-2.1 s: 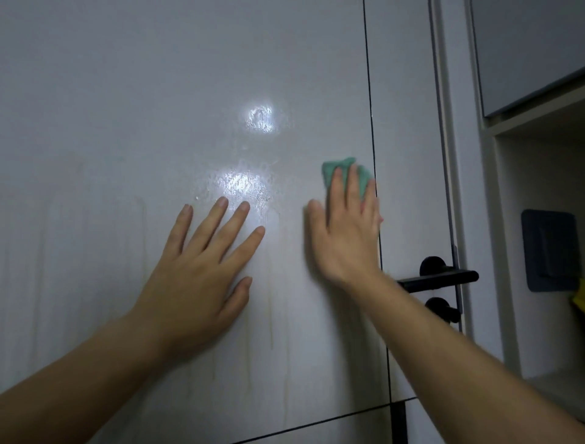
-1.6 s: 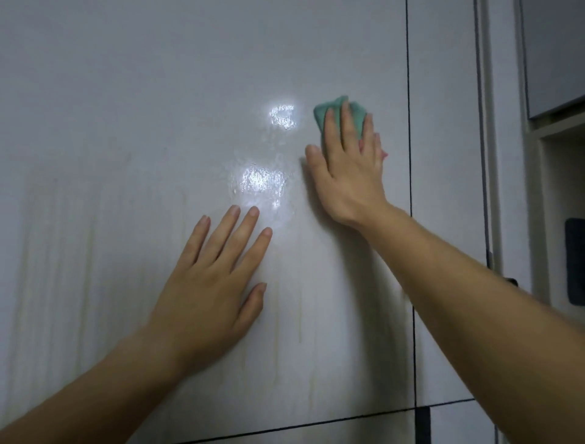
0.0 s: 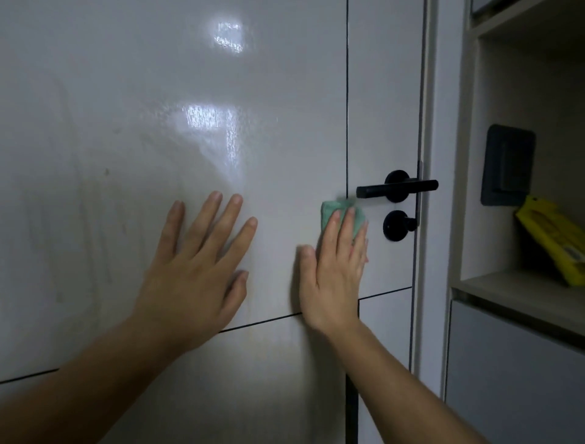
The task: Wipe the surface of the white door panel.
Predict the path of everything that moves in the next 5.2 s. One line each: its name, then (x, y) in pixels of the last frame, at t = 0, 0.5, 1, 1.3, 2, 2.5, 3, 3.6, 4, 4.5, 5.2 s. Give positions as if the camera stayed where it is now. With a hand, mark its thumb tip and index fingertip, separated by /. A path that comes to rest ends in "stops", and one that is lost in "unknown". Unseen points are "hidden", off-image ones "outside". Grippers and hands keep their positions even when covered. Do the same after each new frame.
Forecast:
green and pink cleaning cloth: (342, 222) (366, 221) (339, 285) (286, 292) (283, 234) (206, 277) (207, 252) (196, 212) (169, 197) (168, 185) (81, 89)
left hand: (239, 266)/(243, 217) (239, 267)/(243, 215) (239, 268)/(244, 216) (233, 268)/(240, 219) (173, 273)/(177, 218) (122, 262)/(128, 204) (97, 252)/(85, 185) (90, 252)/(80, 186) (52, 230)/(34, 162) (47, 231)/(36, 163) (3, 231)/outside
right hand: (310, 244)/(341, 212) (327, 232)/(364, 211) (312, 320)/(332, 278) (257, 332)/(279, 283) (240, 269)/(272, 225) (172, 327)/(192, 269) (189, 312)/(189, 254) (192, 264)/(182, 210) (166, 250)/(154, 193) (166, 238)/(155, 181) (75, 164)/(72, 87)

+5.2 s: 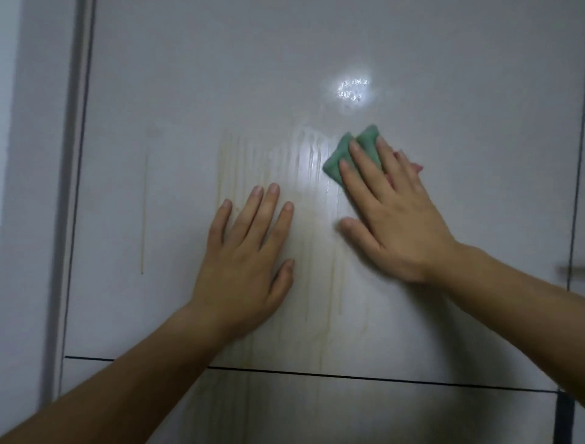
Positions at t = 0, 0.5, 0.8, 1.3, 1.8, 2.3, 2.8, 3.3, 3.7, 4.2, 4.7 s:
green and pink cleaning cloth: (358, 159) (327, 174) (321, 84) (266, 96) (218, 183) (163, 179) (129, 199) (163, 130) (234, 146) (305, 178) (335, 245)
left hand: (287, 256)/(281, 201) (262, 247)/(253, 195) (251, 250)/(247, 199) (210, 251)/(208, 201) (177, 266)/(175, 214) (162, 291)/(155, 239) (149, 326)/(142, 270) (151, 323)/(142, 269) (169, 320)/(156, 266) (206, 319)/(194, 265) (266, 327)/(263, 273)
right hand: (341, 213)/(347, 157) (317, 232)/(316, 175) (296, 130)/(309, 74) (250, 151)/(256, 94) (219, 240)/(207, 186) (170, 235)/(156, 186) (138, 242)/(121, 199) (162, 182)/(158, 133) (232, 199)/(225, 147) (289, 229)/(294, 176) (325, 303)/(324, 247)

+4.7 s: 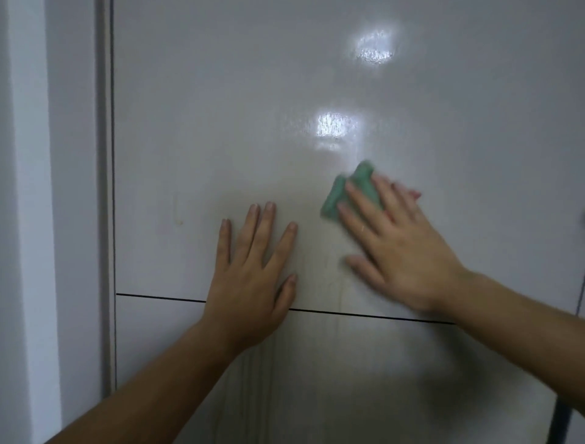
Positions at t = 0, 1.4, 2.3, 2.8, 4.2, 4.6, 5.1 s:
green and pink cleaning cloth: (356, 194) (413, 301) (290, 300) (254, 271) (270, 252) (261, 283) (167, 287)
left hand: (290, 271)/(286, 223) (337, 308)/(342, 259) (205, 300)/(187, 255) (190, 307)/(175, 260) (183, 325)/(171, 279) (192, 324)/(179, 280) (164, 362)/(141, 316)
right hand: (346, 249)/(344, 197) (383, 340)/(398, 295) (287, 349)/(276, 303) (258, 314)/(239, 272) (268, 299)/(262, 252) (256, 335)/(251, 287) (172, 335)/(159, 291)

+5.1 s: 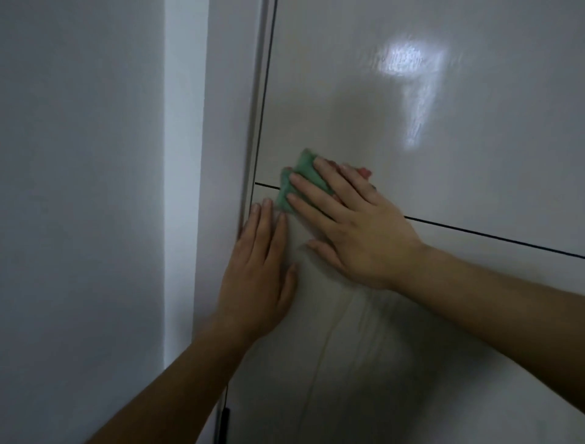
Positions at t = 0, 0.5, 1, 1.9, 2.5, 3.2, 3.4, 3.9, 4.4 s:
green and pink cleaning cloth: (310, 183) (327, 201) (420, 225) outside outside outside outside (345, 241) (336, 243)
left hand: (296, 259)/(278, 211) (295, 274)/(282, 228) (348, 274)/(336, 226) outside outside outside (558, 346)/(565, 293) (331, 305)/(309, 261) (335, 297)/(322, 250)
right hand: (311, 234)/(300, 186) (329, 247)/(321, 201) (397, 268)/(411, 223) outside outside outside outside (357, 292)/(337, 244) (398, 282)/(366, 256)

